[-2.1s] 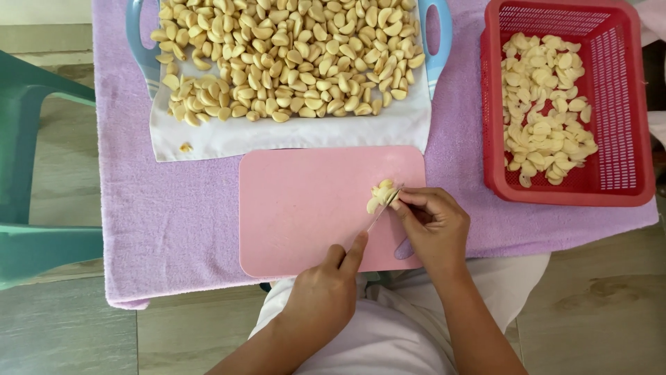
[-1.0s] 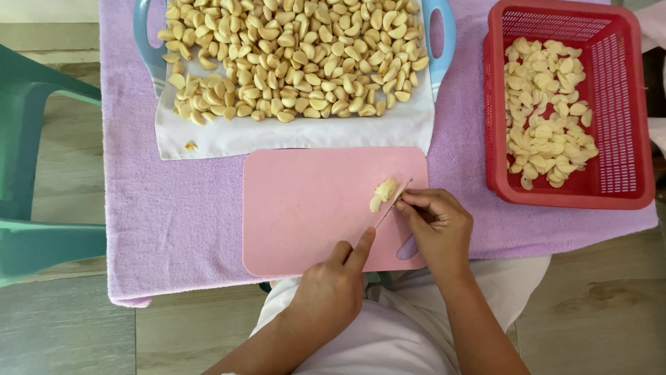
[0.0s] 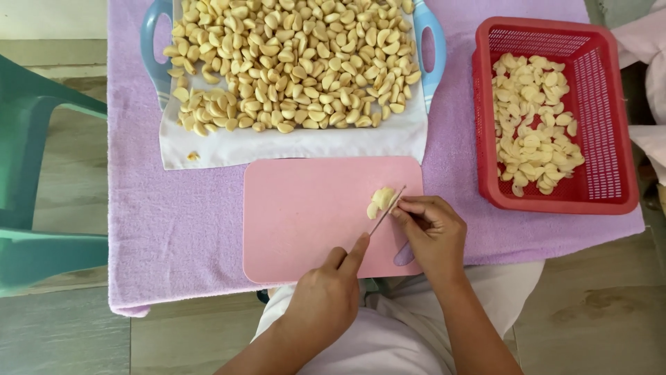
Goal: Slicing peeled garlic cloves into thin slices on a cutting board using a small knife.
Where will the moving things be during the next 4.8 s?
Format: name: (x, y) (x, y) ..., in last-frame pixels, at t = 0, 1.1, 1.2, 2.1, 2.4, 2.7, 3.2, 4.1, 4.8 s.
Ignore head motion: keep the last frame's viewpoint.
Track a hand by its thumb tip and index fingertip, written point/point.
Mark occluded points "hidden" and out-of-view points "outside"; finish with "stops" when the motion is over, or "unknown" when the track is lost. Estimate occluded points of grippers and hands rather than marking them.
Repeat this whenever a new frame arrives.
small paring knife: (378, 224) (381, 222) (382, 221) (385, 216) (377, 225) (372, 228) (352, 249) (366, 236) (367, 235)
peeled garlic clove: (395, 205) (396, 204) (397, 204) (397, 204) (394, 208) (399, 203) (238, 115) hidden hidden
peeled garlic clove: hidden hidden hidden hidden hidden hidden hidden (405, 47) (390, 47)
left hand: (349, 277)/(362, 236) (353, 277)/(368, 235) (355, 273)/(369, 233) (356, 269)/(374, 226) (348, 273)/(361, 235) (344, 263)/(361, 231) (332, 269)/(363, 244) (338, 263)/(360, 235) (339, 262)/(359, 236)
right hand: (396, 211)/(398, 203) (397, 210)/(400, 201) (398, 210)/(400, 201) (397, 209)/(401, 203) (398, 212)/(399, 202) (397, 213)/(405, 203) (233, 122)/(237, 108) (418, 55)/(405, 33) (395, 52)/(391, 28)

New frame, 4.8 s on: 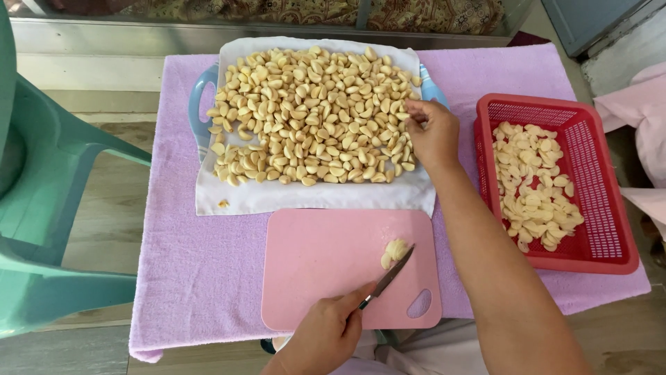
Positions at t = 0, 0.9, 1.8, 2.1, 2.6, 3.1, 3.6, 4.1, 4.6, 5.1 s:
small paring knife: (382, 285) (388, 278) (390, 278) (391, 280) (392, 279) (394, 276) (392, 278) stops
peeled garlic clove: (403, 116) (407, 261) stops
left hand: (355, 312)/(374, 286) (361, 318)/(376, 282) (360, 325)/(375, 287) (359, 329)/(375, 290) (362, 330)/(377, 292) (367, 326)/(382, 287) (363, 329)/(379, 290) stops
right hand: (406, 120)/(404, 101) (410, 262)/(412, 258) stops

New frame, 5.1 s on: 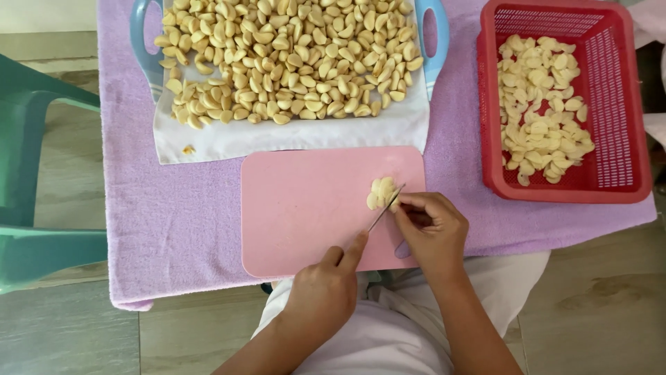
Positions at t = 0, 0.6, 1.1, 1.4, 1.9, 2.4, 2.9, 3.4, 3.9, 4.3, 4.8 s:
small paring knife: (375, 223) (376, 221) (377, 219) (377, 218) (377, 220) (382, 215) (375, 224) (377, 219) (378, 221) (385, 213) (377, 218)
left hand: (345, 273)/(361, 234) (350, 271)/(363, 231) (348, 268)/(362, 230) (346, 269)/(361, 229) (347, 273)/(362, 234) (353, 265)/(369, 226) (343, 276)/(360, 238) (344, 270)/(362, 232) (350, 274)/(364, 233) (354, 266)/(372, 225) (349, 268)/(363, 227)

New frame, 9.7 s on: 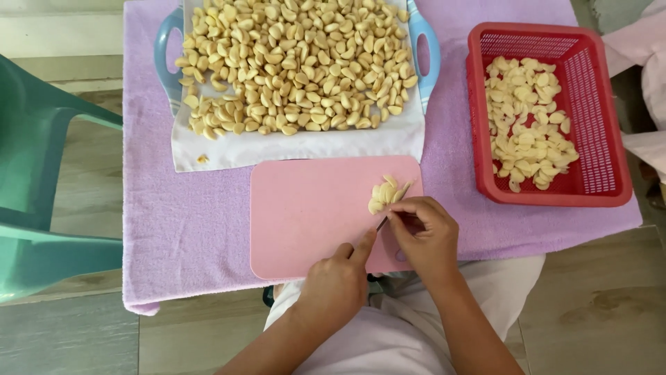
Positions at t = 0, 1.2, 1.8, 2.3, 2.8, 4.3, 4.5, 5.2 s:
peeled garlic clove: hidden (403, 74) (419, 122) (422, 200) (400, 207) stops
right hand: (390, 212)/(389, 209) (410, 79)/(399, 59) (425, 123)/(424, 112) (428, 205)/(425, 189) (402, 215)/(403, 199) (404, 212)/(406, 205) stops

